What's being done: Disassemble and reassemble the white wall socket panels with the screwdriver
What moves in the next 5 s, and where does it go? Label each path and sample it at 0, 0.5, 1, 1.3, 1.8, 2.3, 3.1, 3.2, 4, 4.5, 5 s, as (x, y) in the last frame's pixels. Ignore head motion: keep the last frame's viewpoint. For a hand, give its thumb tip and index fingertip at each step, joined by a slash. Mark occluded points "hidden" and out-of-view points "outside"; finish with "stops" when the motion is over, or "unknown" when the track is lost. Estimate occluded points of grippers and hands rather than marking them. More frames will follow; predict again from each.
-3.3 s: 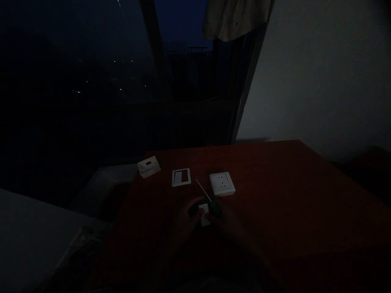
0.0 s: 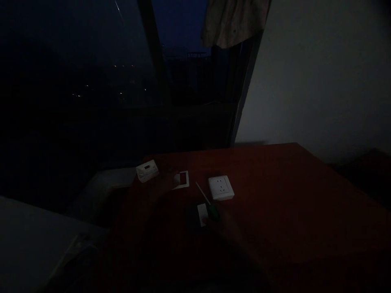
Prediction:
white switch rocker: hidden (179, 177) (182, 175) (183, 173) (184, 188) (193, 215) (194, 216) (194, 216) (195, 219) stops

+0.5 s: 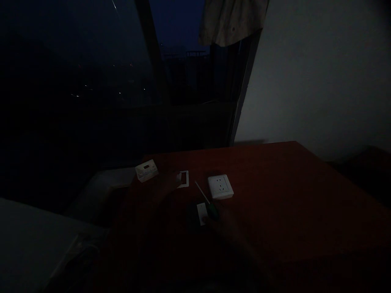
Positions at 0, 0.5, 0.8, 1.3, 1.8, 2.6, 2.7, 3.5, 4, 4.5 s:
white switch rocker: (179, 177) (182, 175) (183, 173) (184, 188) (193, 214) (194, 216) (194, 216) (195, 218) stops
left hand: (183, 179)/(182, 174) (186, 179)/(182, 174) (185, 177)/(183, 172) (187, 197)/(185, 184) (195, 215)/(190, 201) (191, 213)/(188, 202) (193, 214)/(189, 202) (196, 217)/(194, 204) (194, 212)/(194, 205) (194, 210)/(193, 204)
right hand: (207, 219)/(206, 208) (207, 218)/(207, 208) (207, 218)/(206, 208) (207, 218)/(206, 208) (207, 217)/(207, 207) (206, 217)/(207, 208) (206, 216)/(207, 207) (203, 216)/(208, 211) (203, 211)/(209, 211) (204, 213)/(208, 209)

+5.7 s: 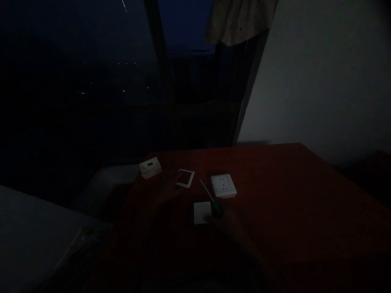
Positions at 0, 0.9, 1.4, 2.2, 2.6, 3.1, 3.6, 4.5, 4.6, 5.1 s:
green-handled screwdriver: (216, 206) (215, 207) (217, 207) (218, 206) (218, 206) (218, 207) (218, 207) (219, 207) (219, 208) (228, 204)
white switch rocker: (206, 212) (206, 212) (207, 212) (209, 216) (209, 215) (209, 216) (209, 214) (151, 185) (150, 186) (147, 187)
white switch rocker: (198, 213) (198, 213) (198, 213) (201, 217) (202, 217) (203, 216) (204, 216) (145, 189) (145, 190) (139, 190)
white square switch frame: (185, 178) (185, 180) (193, 190) (205, 212) (206, 215) (206, 215) (206, 214) (147, 187) (146, 187) (143, 188)
left hand: (182, 188)/(185, 173) (188, 188)/(189, 172) (197, 201)/(198, 178) (204, 235)/(208, 201) (204, 233)/(209, 199) (205, 233)/(211, 199) (204, 231)/(208, 199) (151, 193)/(148, 180) (149, 194)/(148, 183) (166, 198)/(172, 190)
right hand: (209, 217)/(210, 201) (209, 218)/(210, 198) (214, 210)/(211, 200) (215, 212)/(212, 200) (215, 212)/(211, 202) (215, 211)/(212, 201) (216, 212)/(213, 200) (216, 213)/(214, 204) (216, 213)/(214, 205) (224, 207)/(223, 207)

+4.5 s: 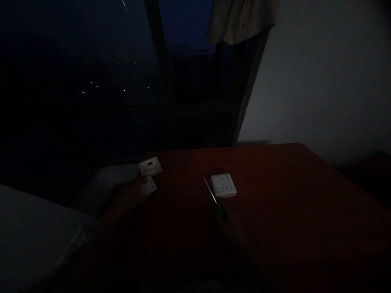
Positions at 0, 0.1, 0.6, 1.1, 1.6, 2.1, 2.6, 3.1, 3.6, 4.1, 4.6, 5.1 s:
green-handled screwdriver: (218, 207) (218, 207) (227, 203) (238, 187) (238, 203) (242, 229) (240, 229) (236, 230) (233, 227) (235, 223) (230, 223) (231, 218)
white five-hole wall socket: (224, 185) (224, 185) (224, 185) (222, 185) (211, 192) (211, 192) (210, 192) (209, 191) (207, 190) (207, 189) (205, 188) (208, 190)
white square socket frame: (224, 184) (224, 184) (224, 184) (222, 184) (211, 192) (211, 192) (210, 191) (209, 191) stops
left hand: (150, 193)/(148, 179) (148, 193)/(148, 183) (166, 197)/(171, 190) (213, 203)/(214, 185) (212, 205)/(211, 183) (213, 205)/(209, 180) (212, 204)/(209, 180) (212, 202)/(208, 179) (209, 201)/(206, 178) (209, 199)/(205, 177) (208, 197)/(204, 177) (209, 200)/(206, 178)
right hand: (216, 213)/(213, 204) (216, 213)/(213, 205) (223, 207)/(223, 207) (234, 187)/(233, 188) (236, 208)/(235, 201) (247, 240)/(242, 222) (245, 243)/(240, 225) (241, 236)/(236, 225) (236, 230)/(231, 228) (240, 233)/(234, 218) (233, 221)/(227, 233) (234, 225)/(230, 213)

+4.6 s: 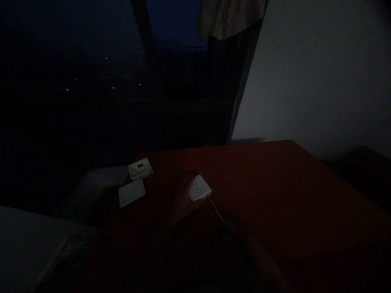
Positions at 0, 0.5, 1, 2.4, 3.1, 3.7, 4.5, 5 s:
green-handled screwdriver: (225, 224) (226, 218) (232, 212) (243, 196) (239, 197) (232, 190) hidden hidden
white five-hole wall socket: (199, 189) (202, 191) (204, 194) (211, 204) stops
white square socket frame: (199, 188) (201, 189) (195, 186) (183, 182) stops
left hand: (202, 199)/(198, 177) (204, 202)/(200, 178) (198, 193)/(196, 179) (214, 219)/(213, 190) stops
right hand: (228, 222)/(222, 234) (229, 226)/(225, 213) (234, 213)/(229, 210) (254, 202)/(249, 194) (247, 194)/(241, 196) (231, 179)/(234, 185) (206, 180)/(207, 178) (210, 180)/(211, 182)

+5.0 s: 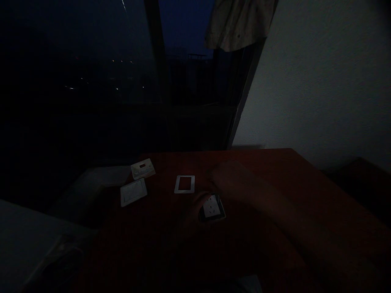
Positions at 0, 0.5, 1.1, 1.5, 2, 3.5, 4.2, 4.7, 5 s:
green-handled screwdriver: hidden (232, 182) (219, 185) (223, 188) (224, 185) (232, 187) (224, 189) stops
right hand: (213, 183)/(214, 185) (231, 160)/(235, 162) (212, 195)/(202, 177) (217, 172)/(225, 173) (219, 172)/(226, 166) (228, 174)/(233, 170) (224, 183)/(216, 169) (225, 182)/(218, 172) (222, 175)/(223, 171)

